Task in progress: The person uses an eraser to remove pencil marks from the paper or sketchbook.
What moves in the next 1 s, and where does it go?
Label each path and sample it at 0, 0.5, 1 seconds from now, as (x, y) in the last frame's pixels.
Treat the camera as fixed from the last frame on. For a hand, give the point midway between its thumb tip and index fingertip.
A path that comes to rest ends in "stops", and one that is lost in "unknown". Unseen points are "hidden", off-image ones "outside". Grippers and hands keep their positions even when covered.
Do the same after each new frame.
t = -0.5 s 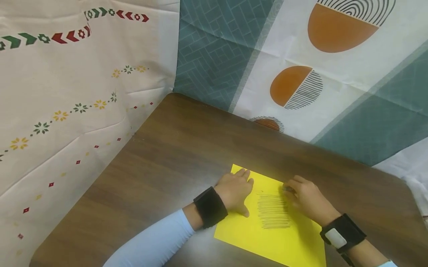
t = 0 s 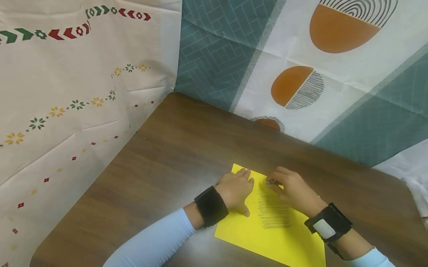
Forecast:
small grey eraser: (271, 182) (257, 186) hidden
right hand: (266, 187) (252, 190) unknown

